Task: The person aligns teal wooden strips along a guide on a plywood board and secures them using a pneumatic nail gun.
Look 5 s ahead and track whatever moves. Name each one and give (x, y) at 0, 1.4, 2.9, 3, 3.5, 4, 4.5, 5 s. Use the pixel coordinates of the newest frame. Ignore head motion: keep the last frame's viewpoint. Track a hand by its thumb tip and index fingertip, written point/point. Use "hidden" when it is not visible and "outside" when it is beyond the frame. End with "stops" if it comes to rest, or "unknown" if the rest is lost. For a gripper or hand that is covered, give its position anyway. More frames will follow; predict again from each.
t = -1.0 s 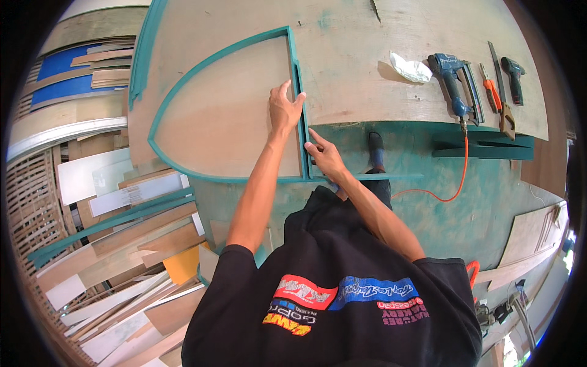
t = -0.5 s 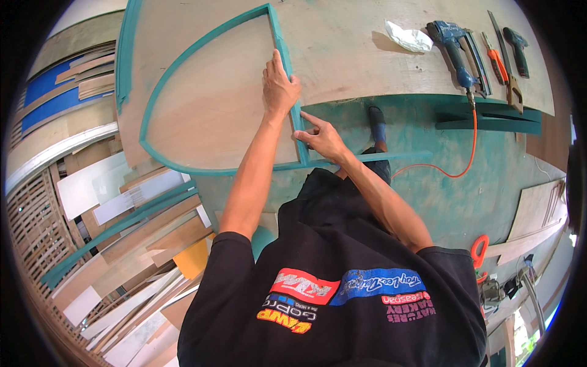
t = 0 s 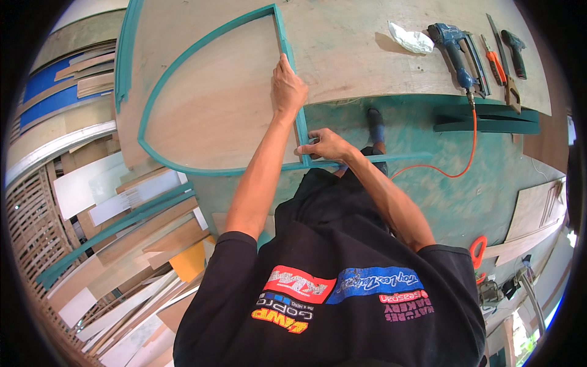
blue pneumatic nail gun: (456, 52) (455, 49) (329, 121) (325, 120) (326, 122) (328, 121) (333, 133) (334, 148)
left hand: (296, 75)/(282, 55) (295, 95)/(284, 85) (294, 90)/(283, 84) (291, 92)/(282, 86) stops
right hand: (299, 150)/(304, 143) (448, 64)/(463, 46) (337, 131)/(332, 114) (337, 132)/(330, 110) (334, 134)/(327, 111) (339, 134)/(331, 109) (342, 141)/(344, 132) (342, 153)/(345, 145)

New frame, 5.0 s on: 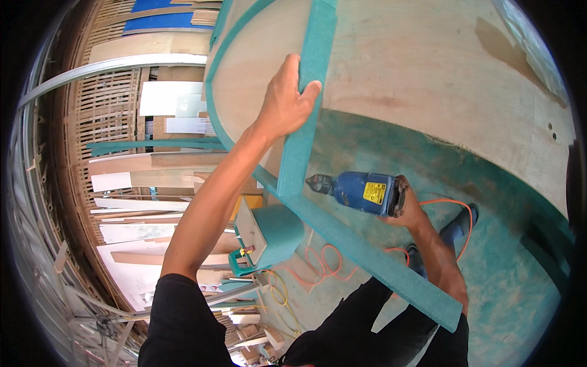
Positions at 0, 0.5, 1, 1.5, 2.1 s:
blue pneumatic nail gun: (363, 192) (356, 207) (353, 201) (357, 195) (431, 182)
straight teal wooden strip: (309, 98) (309, 96) (307, 96) (308, 96) (306, 125)
left hand: (316, 82)/(304, 69) (320, 78)/(304, 62) (319, 79)/(306, 66) (319, 78)/(307, 62) (308, 133)/(304, 115)
right hand: (371, 205)/(382, 196) (365, 229)/(358, 199) (364, 222)/(360, 192) (368, 219)/(367, 194) (408, 210)/(417, 189)

